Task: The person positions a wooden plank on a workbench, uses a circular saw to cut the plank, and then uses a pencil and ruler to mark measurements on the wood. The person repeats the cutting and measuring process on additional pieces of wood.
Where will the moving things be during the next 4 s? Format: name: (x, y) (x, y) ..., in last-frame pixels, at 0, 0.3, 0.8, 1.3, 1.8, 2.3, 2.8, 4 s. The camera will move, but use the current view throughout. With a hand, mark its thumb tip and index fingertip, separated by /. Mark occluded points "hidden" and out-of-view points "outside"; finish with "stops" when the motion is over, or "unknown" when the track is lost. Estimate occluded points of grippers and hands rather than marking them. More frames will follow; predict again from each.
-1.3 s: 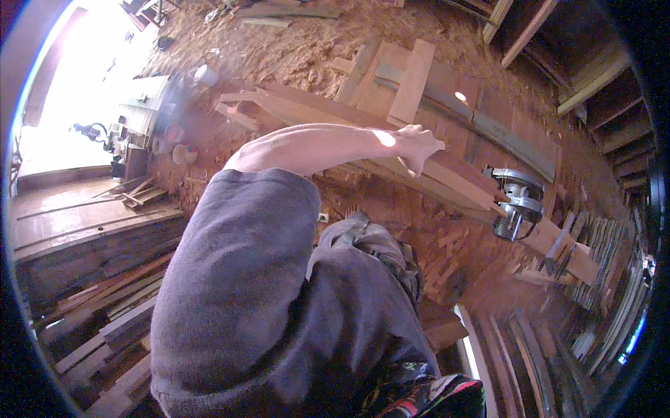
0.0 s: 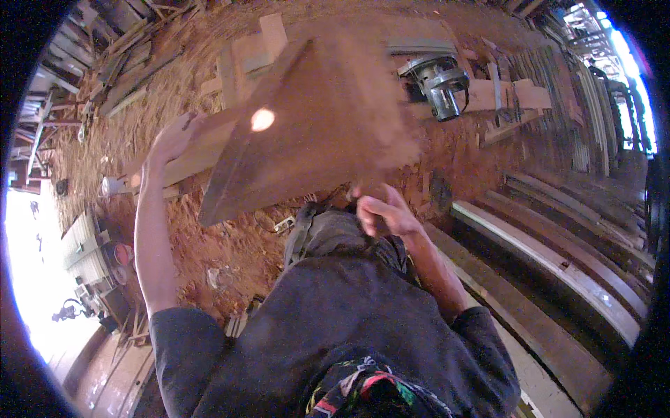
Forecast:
triangular wooden cutting jig: (304, 125) (277, 112) (270, 103) (254, 113) (248, 122) (265, 119) (260, 124) (253, 122)
long reddish wooden plank: (215, 127) (358, 88) (358, 88) (358, 88) (347, 99) (361, 90) stops
left hand: (200, 119)/(193, 117) (192, 128)/(186, 126) (204, 114)/(183, 117) (194, 122)/(174, 124) (193, 127)/(178, 125) (206, 117)/(188, 116) (203, 121)/(183, 124) (205, 115)/(183, 120)
right hand: (364, 199)/(356, 195) (305, 173)/(300, 174) (302, 149)/(294, 149) (366, 111)/(368, 95) (361, 121)/(360, 107) (375, 102)/(375, 99) (400, 60)/(388, 64) (381, 69)/(373, 74)

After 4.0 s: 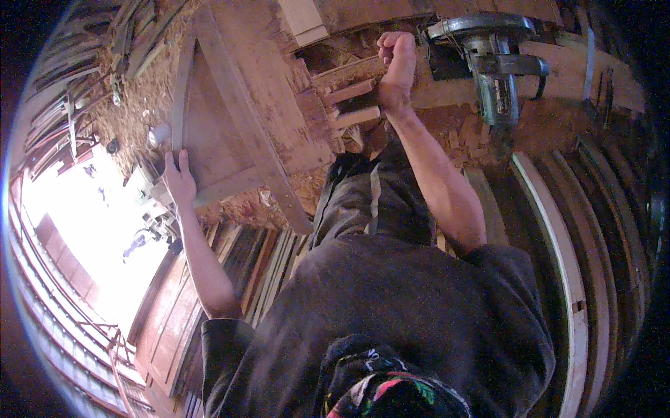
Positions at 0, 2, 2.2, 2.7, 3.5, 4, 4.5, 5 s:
triangular wooden cutting jig: (243, 117) (273, 99) (274, 94) (274, 91) (275, 85) (281, 99) (303, 119) (320, 172)
circular saw: (490, 65) (493, 55) (499, 59) (516, 207) (451, 201) (453, 203) (457, 171) (466, 119)
long reddish wooden plank: (351, 92) (173, 199) stops
left hand: (183, 150)/(170, 150) (194, 139)/(183, 142) (193, 137)/(185, 141) (192, 125)/(185, 127) (197, 111)/(196, 111) (200, 122)/(198, 118) (221, 140)/(207, 126) (257, 177)/(241, 161)
right hand: (394, 40)/(384, 44) (532, 79)/(521, 46) (523, 94)/(512, 57) (512, 297)/(538, 270) (426, 298)/(440, 274) (427, 296)/(441, 287) (440, 258)/(452, 244) (462, 217)/(469, 184)

